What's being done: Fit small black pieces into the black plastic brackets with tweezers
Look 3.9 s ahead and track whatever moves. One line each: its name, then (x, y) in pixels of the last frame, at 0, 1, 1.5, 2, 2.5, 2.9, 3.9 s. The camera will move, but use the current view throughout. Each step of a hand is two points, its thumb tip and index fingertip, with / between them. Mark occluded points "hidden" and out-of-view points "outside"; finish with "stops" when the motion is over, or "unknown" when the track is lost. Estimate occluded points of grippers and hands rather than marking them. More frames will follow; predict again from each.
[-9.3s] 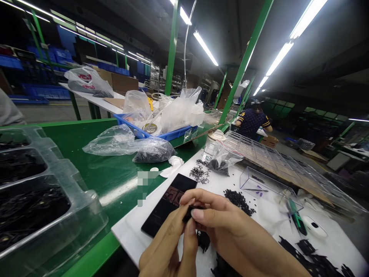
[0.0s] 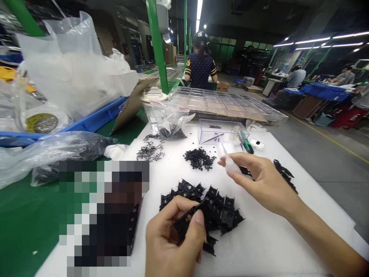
black plastic bracket: (189, 219) (189, 219) (186, 223) (176, 224) (173, 227) (171, 221) hidden
small white squeeze bottle: (231, 165) (231, 175) stops
thin metal pick tool: (213, 138) (213, 138) (231, 130) (244, 126) (198, 183) (222, 137) (256, 105)
left hand: (208, 207)/(201, 213) (201, 206)/(202, 218) (204, 210)/(201, 219) (190, 206)/(189, 219) (189, 206)/(187, 223) (183, 205)/(186, 218) unknown
right hand: (228, 171)/(222, 160) (255, 147)/(253, 131) (237, 119)/(242, 123) (273, 105)/(259, 121) (204, 157)/(210, 152) (240, 109)/(245, 109) (259, 97)/(264, 99)

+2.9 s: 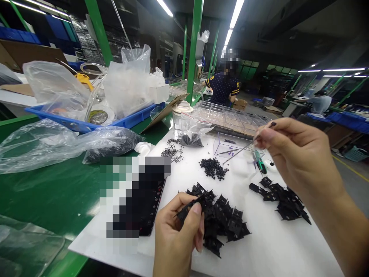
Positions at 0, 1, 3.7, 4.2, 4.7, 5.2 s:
black plastic bracket: (189, 210) hidden hidden (201, 205) (202, 205) (200, 195)
thin metal pick tool: (243, 149) (271, 128) (249, 146) (250, 146) (240, 149) (228, 152)
right hand: (259, 131)/(263, 132) (275, 121)/(280, 123) (256, 137)/(258, 141) (255, 141)/(258, 143) unknown

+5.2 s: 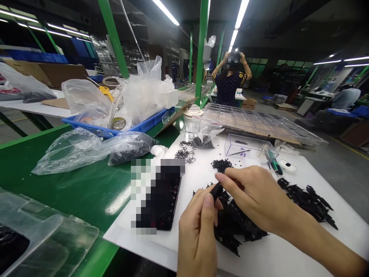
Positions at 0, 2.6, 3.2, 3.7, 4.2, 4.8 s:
flat black plastic plate with holes: hidden (192, 181) (198, 181) (203, 200) (235, 223) (234, 220)
black plastic bracket: hidden hidden (223, 200) (238, 164) (235, 212) (233, 211)
left hand: (210, 192)/(226, 204) (196, 195)/(178, 187) (203, 194)/(187, 188) (212, 207)/(203, 193) (229, 212)/(242, 222) (227, 206)/(242, 219)
right hand: (215, 175)/(239, 196) (281, 194)/(288, 209) (219, 202)/(216, 196) (234, 172)/(236, 159) (227, 214)/(226, 209) (221, 193)/(226, 203)

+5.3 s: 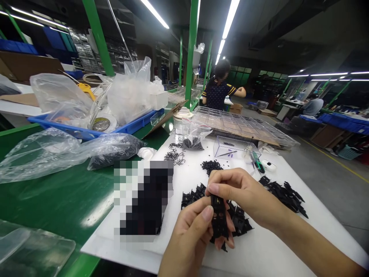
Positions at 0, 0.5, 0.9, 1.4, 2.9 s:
flat black plastic plate with holes: (219, 216) (223, 227) (219, 227) (215, 224) (212, 221)
black plastic bracket: (218, 208) (222, 217) (218, 218) (215, 216) (210, 213)
left hand: (217, 203)/(230, 222) (218, 216)/(232, 227) (213, 212)/(225, 222) (212, 211)/(222, 224) (210, 209)/(218, 215)
right hand: (205, 181)/(209, 200) (180, 162)/(182, 158) (183, 159)/(186, 158) (189, 169)/(191, 169) (187, 169)/(190, 168)

